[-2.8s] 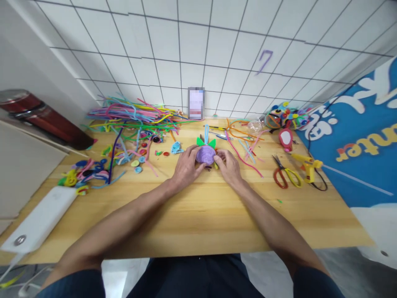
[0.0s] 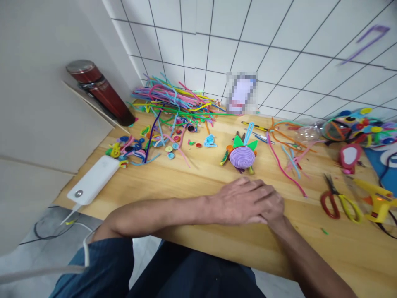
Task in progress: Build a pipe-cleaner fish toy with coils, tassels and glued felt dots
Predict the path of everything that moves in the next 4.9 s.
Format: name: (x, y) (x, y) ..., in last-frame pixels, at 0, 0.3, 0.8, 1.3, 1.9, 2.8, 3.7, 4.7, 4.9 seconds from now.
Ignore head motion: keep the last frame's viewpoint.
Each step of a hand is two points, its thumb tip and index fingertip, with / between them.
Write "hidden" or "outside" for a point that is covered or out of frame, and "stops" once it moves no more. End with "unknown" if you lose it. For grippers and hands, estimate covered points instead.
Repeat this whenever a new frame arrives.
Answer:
light blue pipe cleaner: (294, 164) (294, 164) (294, 164) (294, 164) (294, 164) (276, 202) (260, 205) (244, 194) (241, 191)
left hand: (269, 223)/(277, 201) (245, 183)/(245, 185) (241, 209)/(239, 210) (259, 237)/(253, 236) (264, 237)/(254, 235) (271, 202)/(263, 214) (267, 228)/(251, 219) (248, 204)/(244, 205) (243, 199)/(239, 203)

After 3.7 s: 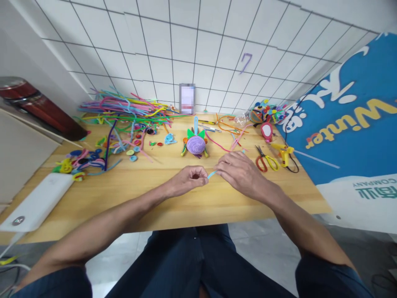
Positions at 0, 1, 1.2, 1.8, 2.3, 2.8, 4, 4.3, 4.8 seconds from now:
light blue pipe cleaner: (212, 174) (201, 171) (199, 169) (196, 167) (204, 181) hidden (214, 183) (202, 176) (206, 176)
left hand: (211, 181)/(203, 182) (199, 172)/(197, 175) (195, 170)/(194, 174) (194, 167)/(190, 168) (191, 166)/(189, 169) (191, 167)/(190, 170) (196, 167)/(193, 169) (194, 156)/(192, 162) (196, 160)/(192, 164)
right hand: (217, 170)/(215, 173) (201, 168)/(204, 173) (200, 166)/(202, 170) (198, 164)/(200, 169) (195, 169)/(198, 173) (197, 168)/(199, 172) (195, 170)/(201, 172) (194, 161)/(199, 166) (192, 163)/(198, 167)

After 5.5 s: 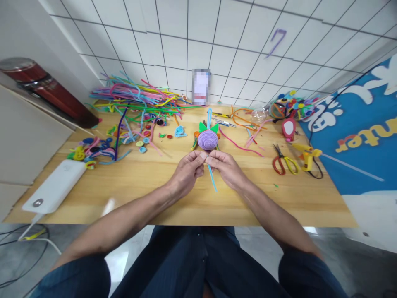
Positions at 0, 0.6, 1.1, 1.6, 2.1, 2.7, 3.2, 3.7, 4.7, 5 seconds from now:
light blue pipe cleaner: (212, 174) (212, 172) (210, 173) (212, 171) (217, 172) (220, 176) (218, 174) (215, 170) (220, 177) (211, 168)
left hand: (208, 153)/(204, 160) (209, 154)/(205, 160) (210, 153)/(205, 160) (211, 154)/(206, 159) (212, 156)/(206, 159) (213, 161)/(208, 163) (212, 160)/(208, 161) (210, 156)/(208, 160) (213, 163)/(208, 164) (212, 154)/(207, 160)
right hand: (205, 159)/(211, 164) (206, 158)/(210, 163) (206, 159)/(210, 164) (206, 158)/(211, 163) (208, 160)/(213, 164) (210, 164)/(215, 168) (211, 162)/(216, 166) (208, 161)/(213, 165) (211, 167)/(217, 170) (209, 160)/(213, 165)

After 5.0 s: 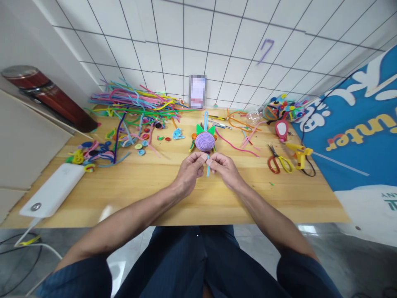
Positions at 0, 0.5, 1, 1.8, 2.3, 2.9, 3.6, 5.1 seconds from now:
light blue pipe cleaner: (208, 167) (211, 164) (209, 160) (211, 161) (209, 158) (209, 154) (208, 155) (211, 158)
left hand: (209, 154)/(205, 160) (215, 165)/(210, 165) (209, 161)/(205, 164) (209, 157)/(206, 164) (210, 157)/(206, 162) (207, 154)/(206, 159) (210, 159)/(208, 161) (214, 159)/(210, 160)
right hand: (206, 160)/(210, 165) (212, 164)/(215, 167) (209, 161)/(211, 165) (210, 160)/(211, 164) (210, 158)/(210, 161) (212, 155)/(213, 159) (213, 157)/(212, 162) (214, 158)/(213, 162)

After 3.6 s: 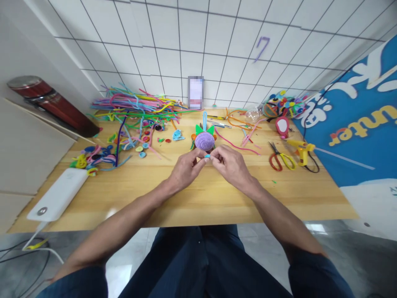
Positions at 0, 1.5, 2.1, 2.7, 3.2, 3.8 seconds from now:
light blue pipe cleaner: (208, 156) (211, 158) (210, 154) (211, 160) (213, 156) (217, 158)
left hand: (209, 159)/(208, 161) (214, 159)/(210, 161) (210, 152)/(206, 156) (213, 156)/(208, 161) (214, 151)/(211, 157) (217, 157)/(212, 161)
right hand: (213, 157)/(212, 162) (214, 158)/(213, 162) (214, 156)/(212, 155) (211, 159)/(210, 157) (215, 157)/(211, 154) (217, 159)/(213, 153)

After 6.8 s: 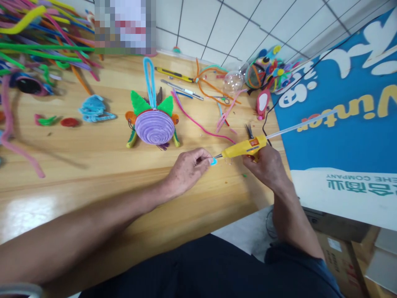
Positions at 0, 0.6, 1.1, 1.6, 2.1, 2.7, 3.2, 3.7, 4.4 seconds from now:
light blue pipe cleaner: (213, 161) (213, 161) (213, 161) (213, 160) (213, 161) (213, 161) (212, 160) (213, 160) (226, 193)
yellow hot glue gun: (247, 147) (247, 147) (248, 147) (248, 149) (251, 149) (247, 148) (249, 149) (276, 155) (356, 171)
left hand: (212, 161)/(210, 167) (212, 160)/(209, 166) (213, 160)/(209, 166) (213, 159)/(209, 165) (213, 160)/(210, 165) (213, 160)/(209, 165) (213, 159)/(209, 163) (214, 157)/(208, 162) (224, 192)/(215, 192)

